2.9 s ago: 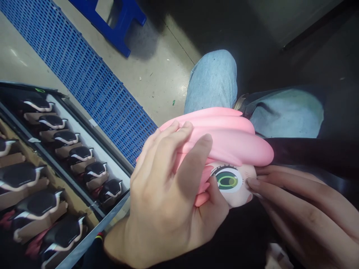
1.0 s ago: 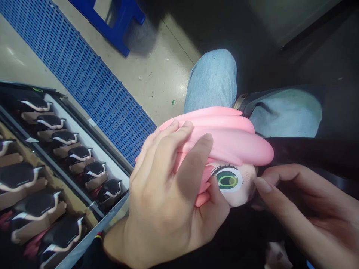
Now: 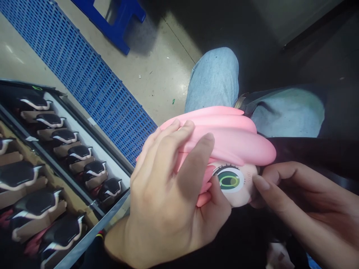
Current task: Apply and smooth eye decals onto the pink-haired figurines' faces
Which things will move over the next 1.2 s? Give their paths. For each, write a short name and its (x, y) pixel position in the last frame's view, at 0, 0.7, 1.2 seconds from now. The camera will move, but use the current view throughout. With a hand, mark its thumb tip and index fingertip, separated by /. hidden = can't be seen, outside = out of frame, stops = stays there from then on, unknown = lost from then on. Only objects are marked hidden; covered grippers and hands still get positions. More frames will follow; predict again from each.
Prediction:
right hand: (256, 193)/(260, 185) (255, 183)/(258, 185) (254, 184)/(259, 183)

